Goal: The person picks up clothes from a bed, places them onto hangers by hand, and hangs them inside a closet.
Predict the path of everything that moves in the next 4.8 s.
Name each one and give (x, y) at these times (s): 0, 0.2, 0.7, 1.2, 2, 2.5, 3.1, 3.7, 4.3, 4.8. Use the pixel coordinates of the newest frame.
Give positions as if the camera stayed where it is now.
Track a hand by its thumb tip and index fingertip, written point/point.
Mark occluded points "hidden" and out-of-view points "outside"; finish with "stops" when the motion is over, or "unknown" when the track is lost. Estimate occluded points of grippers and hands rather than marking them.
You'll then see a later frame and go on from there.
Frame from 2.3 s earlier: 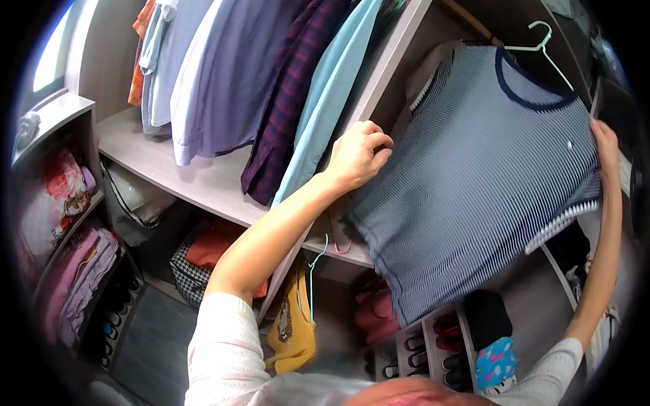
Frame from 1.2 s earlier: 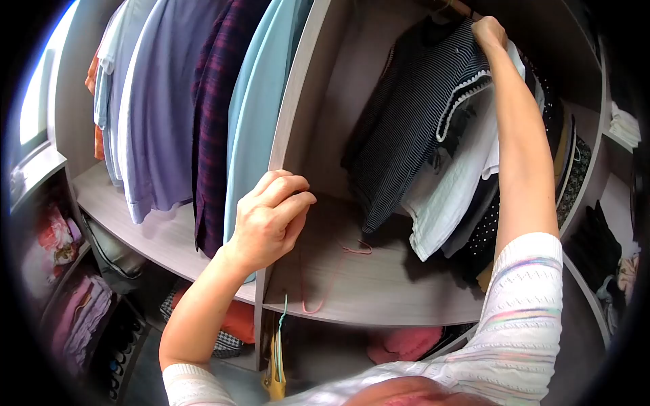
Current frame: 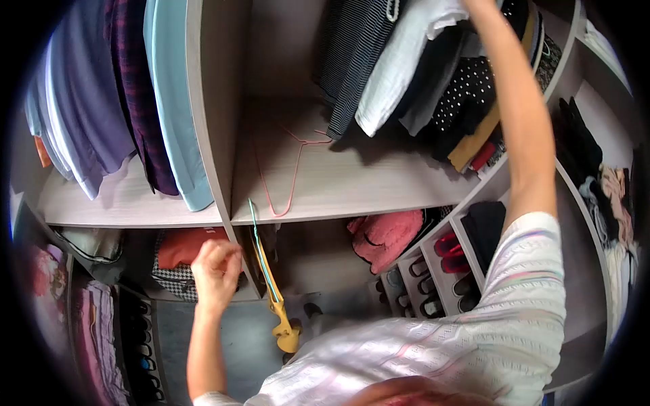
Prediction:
yellow printed T-shirt on teal hanger: (281, 310) (281, 310) (281, 310) (282, 307) (325, 334) (462, 338) (501, 90) outside outside (351, 10)
left hand: (237, 263)/(237, 258) (245, 291)/(244, 287) (260, 306)/(255, 300) (273, 279)/(265, 273) (370, 318)/(371, 315) (471, 314)/(475, 303) (297, 220)/(302, 216) (278, 184)/(279, 182) (275, 185)/(278, 184) (278, 191)/(279, 189)
right hand: outside (401, 112)/(401, 92) (370, 274)/(367, 268) (375, 298)/(371, 295) (390, 343)/(394, 340) (538, 326)/(530, 321) unknown

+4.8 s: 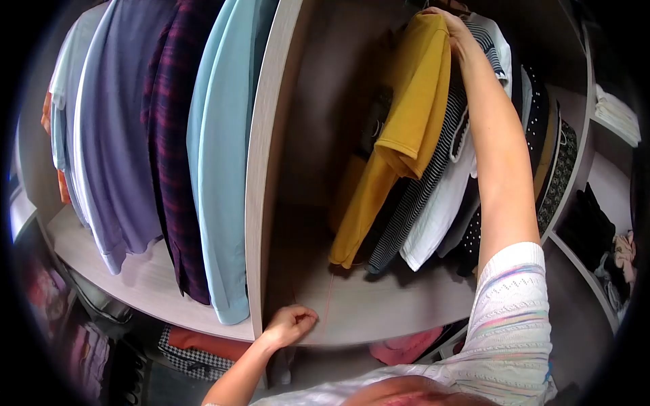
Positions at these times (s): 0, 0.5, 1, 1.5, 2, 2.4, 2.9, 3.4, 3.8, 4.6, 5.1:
yellow printed T-shirt on teal hanger: (396, 137) (385, 149) stops
pink wire hanger: (315, 284) (316, 292) (322, 336) (388, 355) (473, 253) (421, 79) outside hidden hidden hidden hidden
left hand: (315, 320)/(315, 317) (320, 333)/(313, 329) outside/(344, 400) outside outside (231, 385)/(232, 381) (200, 349)/(200, 345) (210, 340)/(209, 336) (208, 338)/(207, 335) (203, 336)/(203, 333) (201, 349)/(202, 346)
right hand: (427, 8)/(419, 13) (425, 197)/(420, 195) (348, 376)/(338, 381) outside (535, 382)/(514, 397) (502, 115)/(485, 149) outside/(393, 4) outside outside outside (353, 6)/(349, 18)

